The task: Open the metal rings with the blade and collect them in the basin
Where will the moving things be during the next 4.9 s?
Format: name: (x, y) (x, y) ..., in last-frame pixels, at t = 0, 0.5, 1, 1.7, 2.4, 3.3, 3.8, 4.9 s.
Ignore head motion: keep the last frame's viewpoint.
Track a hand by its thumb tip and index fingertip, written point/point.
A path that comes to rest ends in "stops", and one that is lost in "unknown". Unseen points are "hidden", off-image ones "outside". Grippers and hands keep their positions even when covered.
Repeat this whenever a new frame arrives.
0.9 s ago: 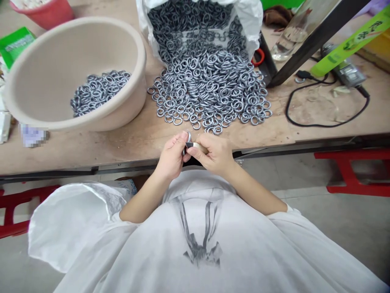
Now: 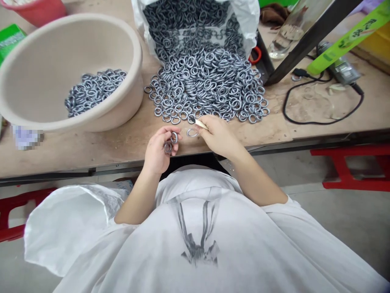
small blade with cream handle: (200, 124) (198, 132) (193, 144) (209, 117) (197, 134) (190, 143) (185, 121) (184, 142)
bunch of metal rings: (171, 142) (185, 150) (183, 148) (181, 149) (183, 144) (180, 146) (162, 145) (174, 146)
left hand: (175, 131)/(179, 131) (190, 132)/(187, 148) (187, 130)/(182, 149) (187, 137)/(183, 154) (186, 128)/(187, 137) (184, 131)/(181, 147) (169, 133)/(172, 140) (177, 130)/(177, 143)
right hand: (194, 127)/(196, 133) (186, 136)/(188, 134) (185, 149)/(198, 154) (198, 118)/(204, 129) (184, 139)/(188, 135) (182, 150)/(195, 153) (179, 126)/(182, 122) (178, 145)/(188, 150)

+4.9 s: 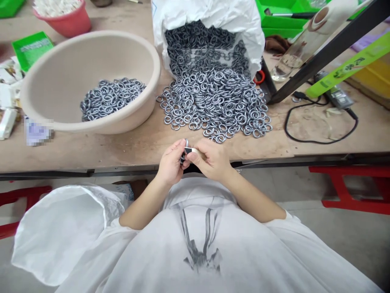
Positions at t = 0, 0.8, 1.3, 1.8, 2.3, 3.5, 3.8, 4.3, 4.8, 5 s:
small blade with cream handle: (193, 151) (204, 126) (205, 132) (204, 144) (199, 149) (195, 120) (202, 121) (207, 133) (204, 140) (203, 138)
bunch of metal rings: (183, 154) (183, 155) (182, 153) (190, 155) (188, 156) (180, 155) (177, 152) (196, 149) (188, 154) (189, 158)
left hand: (188, 139)/(185, 151) (189, 147)/(185, 159) (187, 138)/(188, 144) (194, 138)/(192, 152) (194, 140)/(189, 152) (189, 145)/(190, 144) (186, 139)/(184, 139) (198, 142)/(196, 153) (196, 141)/(192, 152) (200, 144)/(194, 154)
right hand: (188, 153)/(195, 158) (195, 127)/(201, 133) (192, 130)/(194, 139) (194, 145)/(191, 142) (191, 153)/(205, 160) (199, 120)/(197, 121) (199, 124)/(199, 129) (193, 136)/(195, 140) (195, 143)/(195, 144) (196, 141)/(194, 143)

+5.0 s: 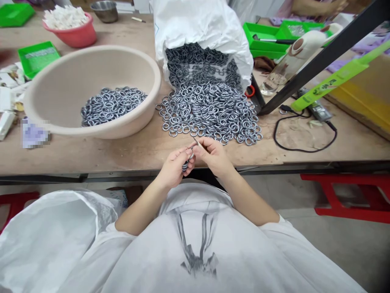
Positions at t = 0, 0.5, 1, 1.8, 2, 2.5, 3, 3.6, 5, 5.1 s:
small blade with cream handle: (199, 144) (197, 153) (203, 134) (198, 133) (197, 140) (197, 146) (203, 142) (194, 155) (197, 126) (201, 126)
bunch of metal rings: (186, 164) (185, 162) (186, 162) (179, 154) (186, 155) (185, 158) (186, 157) (184, 160) (179, 154) (178, 153)
left hand: (196, 150)/(191, 160) (194, 152)/(188, 158) (194, 153)/(192, 162) (186, 140)/(184, 144) (190, 141)/(190, 147) (193, 143)/(190, 152) (193, 143)/(190, 155) (189, 143)/(187, 153) (184, 143)/(188, 142) (183, 141)/(186, 141)
right hand: (192, 147)/(191, 149) (191, 157)/(198, 164) (197, 135)/(199, 137) (189, 135)/(188, 132) (186, 140)/(184, 137) (185, 152)/(186, 144) (194, 144)/(190, 145) (186, 157)/(195, 162) (197, 128)/(198, 131) (198, 128)/(199, 131)

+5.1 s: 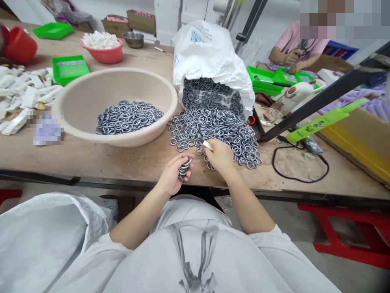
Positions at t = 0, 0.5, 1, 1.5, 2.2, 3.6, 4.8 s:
small blade with cream handle: (207, 145) (216, 150) (219, 153) (212, 161) (209, 163) (213, 157) (213, 154)
bunch of metal rings: (184, 168) (189, 163) (192, 164) (196, 165) (196, 167) (187, 163) (115, 90)
left hand: (190, 158)/(192, 157) (199, 154)/(192, 154) (201, 153)/(194, 158) (205, 156)/(200, 165) (206, 158)/(203, 164) (186, 144)/(194, 156) (122, 77)/(122, 88)
right hand: (204, 146)/(204, 149) (210, 149)/(210, 147) (214, 152)/(209, 148) (209, 158)/(203, 156) (206, 161)/(197, 157) (205, 158)/(206, 150) (206, 155)/(206, 147)

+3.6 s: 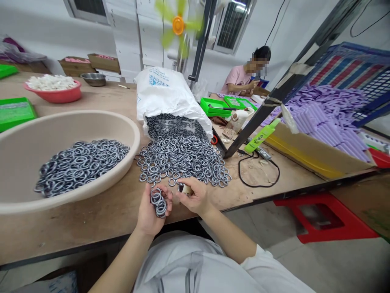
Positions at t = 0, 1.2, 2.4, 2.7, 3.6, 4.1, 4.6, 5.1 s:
small blade with cream handle: (184, 189) (185, 185) (180, 200) (180, 202) (179, 200) (174, 207) (177, 181) (176, 191)
bunch of metal rings: (158, 203) (57, 147) hidden hidden hidden hidden hidden hidden
bunch of metal rings: hidden hidden (171, 204) (171, 204) (170, 202) (169, 203) (160, 202) (161, 210)
left hand: (154, 182)/(166, 191) (67, 133)/(68, 142) (176, 200)/(176, 208) (175, 200)/(176, 206) (172, 193)/(170, 209) (171, 194)/(167, 209) (163, 198)/(166, 203) (163, 194)/(166, 200)
right hand: (176, 192)/(177, 183) (177, 188)/(177, 179) (170, 207)/(170, 198) (170, 209)/(169, 197) (174, 203)/(176, 205) (168, 211)/(178, 218) (173, 187)/(177, 185) (168, 192)/(173, 201)

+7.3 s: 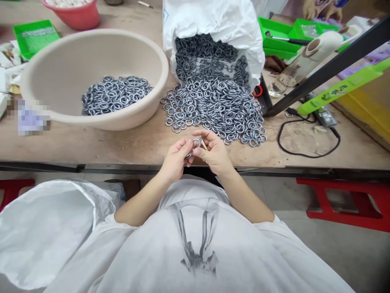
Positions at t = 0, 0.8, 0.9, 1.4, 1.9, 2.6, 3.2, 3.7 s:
small blade with cream handle: (203, 143) (194, 152) (194, 151) (202, 128) (202, 145) (195, 153) (198, 153) (208, 139)
bunch of metal rings: (190, 152) (188, 152) (188, 152) (180, 148) (189, 155) (188, 156) (188, 158) (178, 155)
left hand: (195, 139)/(193, 148) (192, 138)/(187, 154) (193, 139)/(188, 154) (184, 136)/(186, 138) (196, 140)/(194, 149) (194, 141)/(190, 155) (198, 150)/(193, 163) (186, 139)/(187, 142)
right hand: (191, 152)/(195, 140) (189, 155)/(195, 163) (190, 153)/(195, 163) (203, 131)/(204, 133) (192, 147)/(195, 143) (192, 157)/(195, 165) (199, 149)/(203, 159) (202, 140)/(204, 143)

